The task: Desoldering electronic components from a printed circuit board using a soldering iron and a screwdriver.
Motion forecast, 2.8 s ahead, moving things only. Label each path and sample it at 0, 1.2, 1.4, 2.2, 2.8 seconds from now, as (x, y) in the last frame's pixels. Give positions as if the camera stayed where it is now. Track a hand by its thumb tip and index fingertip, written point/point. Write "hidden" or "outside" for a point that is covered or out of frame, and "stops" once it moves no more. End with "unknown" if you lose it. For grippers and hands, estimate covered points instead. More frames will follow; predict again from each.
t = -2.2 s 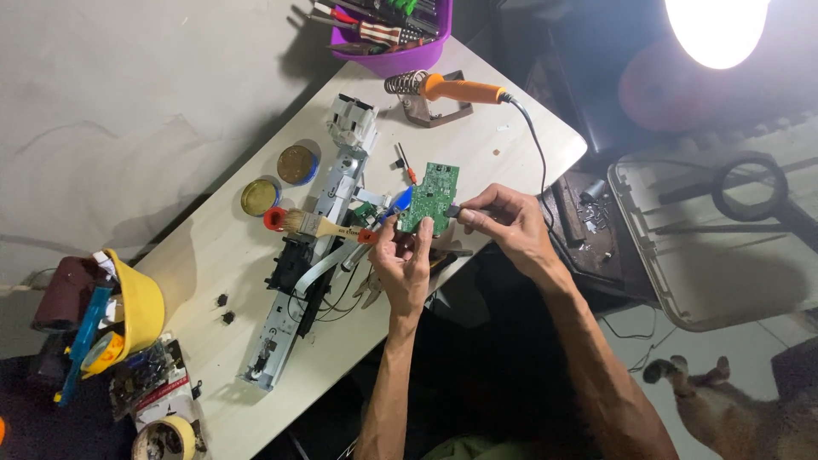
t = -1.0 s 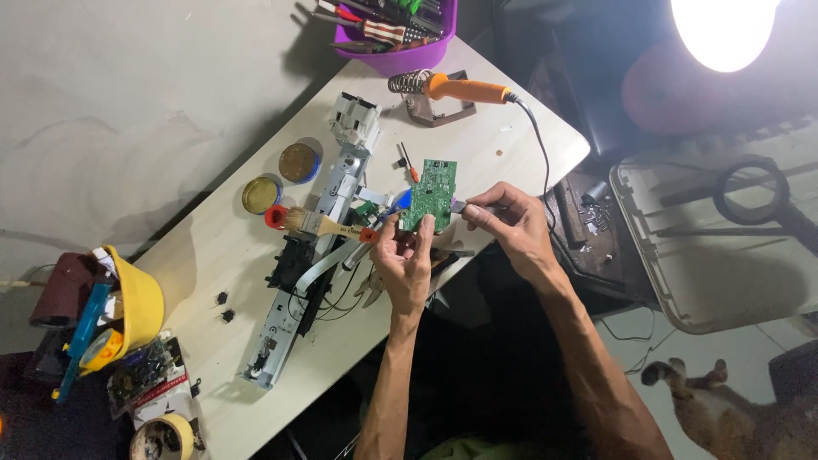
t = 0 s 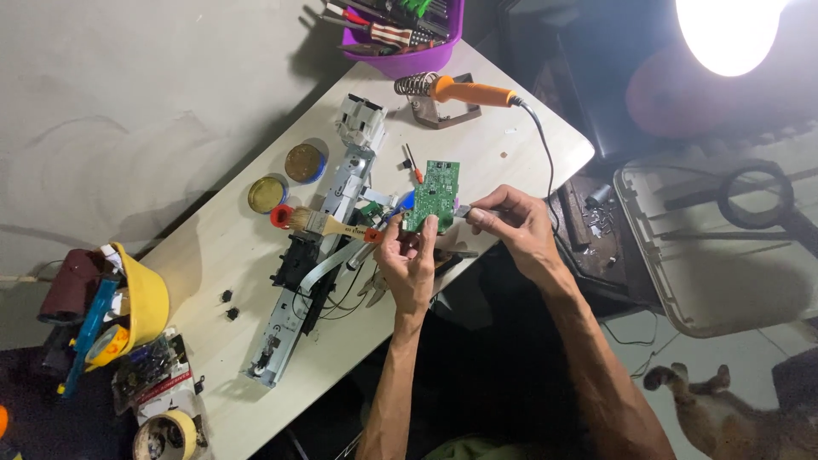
left hand: (432, 221)/(423, 210) (431, 219)/(423, 212) (433, 220)/(423, 212) (431, 221)/(421, 210) (433, 220)/(424, 229)

